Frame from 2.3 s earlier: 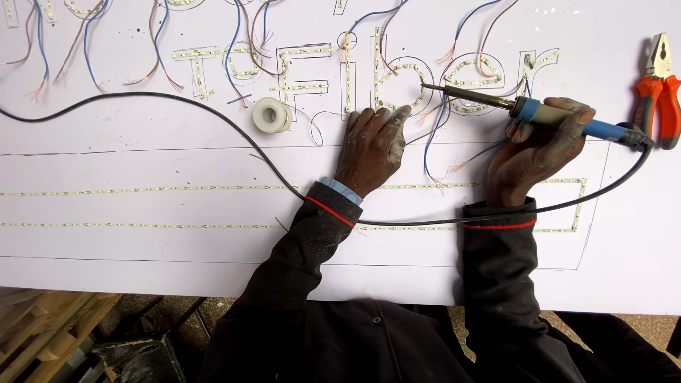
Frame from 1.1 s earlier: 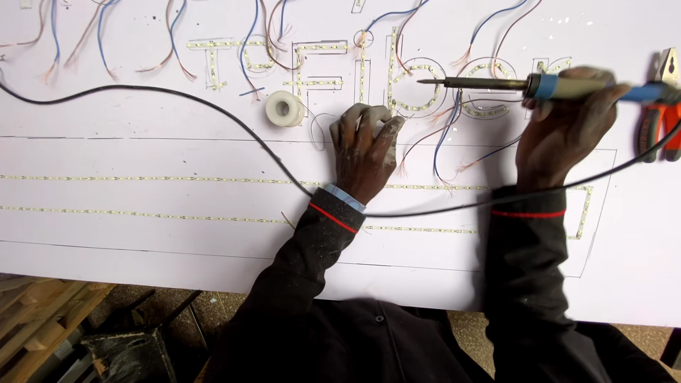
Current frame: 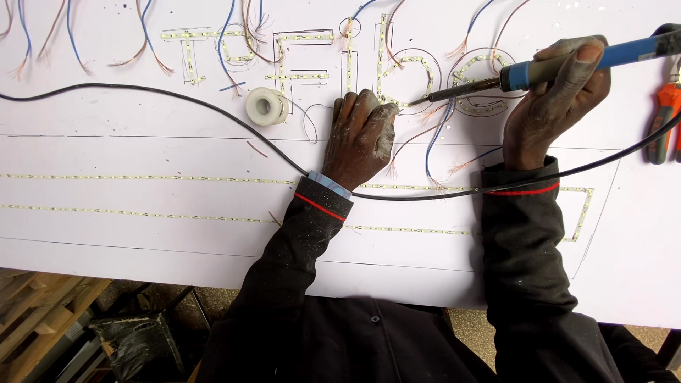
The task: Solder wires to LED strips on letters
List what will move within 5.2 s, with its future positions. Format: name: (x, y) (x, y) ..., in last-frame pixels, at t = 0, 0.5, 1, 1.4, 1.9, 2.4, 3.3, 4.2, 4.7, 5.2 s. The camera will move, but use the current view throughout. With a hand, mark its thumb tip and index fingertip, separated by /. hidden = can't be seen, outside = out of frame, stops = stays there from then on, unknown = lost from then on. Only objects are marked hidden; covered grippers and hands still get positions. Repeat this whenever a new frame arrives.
blue-handled soldering iron: (517, 77) (444, 66) (418, 89) (408, 97) (588, 41) (505, 119) stops
thin solder wire: (308, 117) (318, 112) (321, 116) (324, 112) (299, 123) (309, 114) stops
left hand: (385, 112)/(392, 112) (388, 113)/(392, 112) (388, 122)/(392, 118) (395, 125)/(401, 120) (367, 109)/(373, 108) (388, 107)/(388, 110) stops
right hand: (592, 50)/(545, 70) (448, 114)/(439, 108) (407, 123)/(413, 118) (401, 132)/(404, 129) (550, 93)/(574, 90) (561, 113)/(534, 123) (553, 109)/(532, 119) (553, 108)/(531, 121) (559, 109)/(535, 121) (562, 110)/(538, 121)

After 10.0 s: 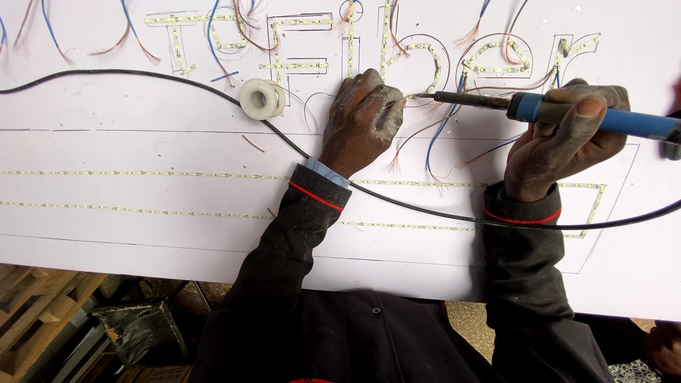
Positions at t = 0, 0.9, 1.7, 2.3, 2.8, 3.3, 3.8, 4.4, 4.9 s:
blue-handled soldering iron: (525, 106) (483, 131) (342, 194) (328, 226) (353, 226) (292, 205) (256, 210) (177, 218) outside
orange-handled pliers: hidden outside outside outside outside outside (672, 95) (277, 232) (207, 217)
thin solder wire: (308, 104) (252, 147) (257, 162) (272, 174) stops
left hand: (398, 97)/(395, 103) (187, 159)/(195, 157) (209, 201)/(219, 193) (279, 220)/(282, 214) (333, 269)/(322, 259) (338, 238)/(339, 210) (297, 248)/(295, 208) (219, 243)/(216, 213) (8, 236)/(22, 206)
right hand: (597, 102)/(562, 113) (545, 149)/(530, 148) (351, 216)/(355, 199) (332, 254)/(324, 236) (354, 266)/(349, 238) (432, 232)/(434, 205) (647, 115)/outside (270, 252)/(264, 204) (198, 225)/(199, 200)

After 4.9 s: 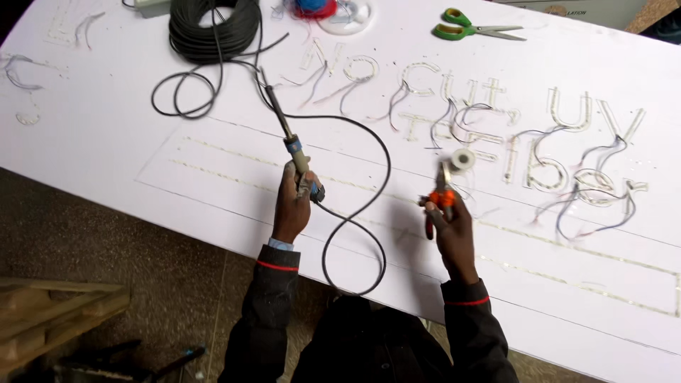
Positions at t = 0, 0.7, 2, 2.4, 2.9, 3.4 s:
blue-handled soldering iron: (293, 145) (286, 88) (1, 56) outside (69, 112) (198, 56)
orange-handled pliers: (443, 198) (337, 158) (117, 105) (122, 110) (185, 171) (326, 138)
left hand: (305, 171)/(308, 163) (298, 116)/(302, 111) outside/(20, 74) outside/(11, 70) (72, 133)/(95, 131) (201, 81)/(217, 81)
right hand: (428, 204)/(433, 190) (319, 163)/(328, 153) (107, 111)/(121, 100) (116, 111)/(124, 108) (175, 171)/(185, 165) (306, 135)/(325, 133)

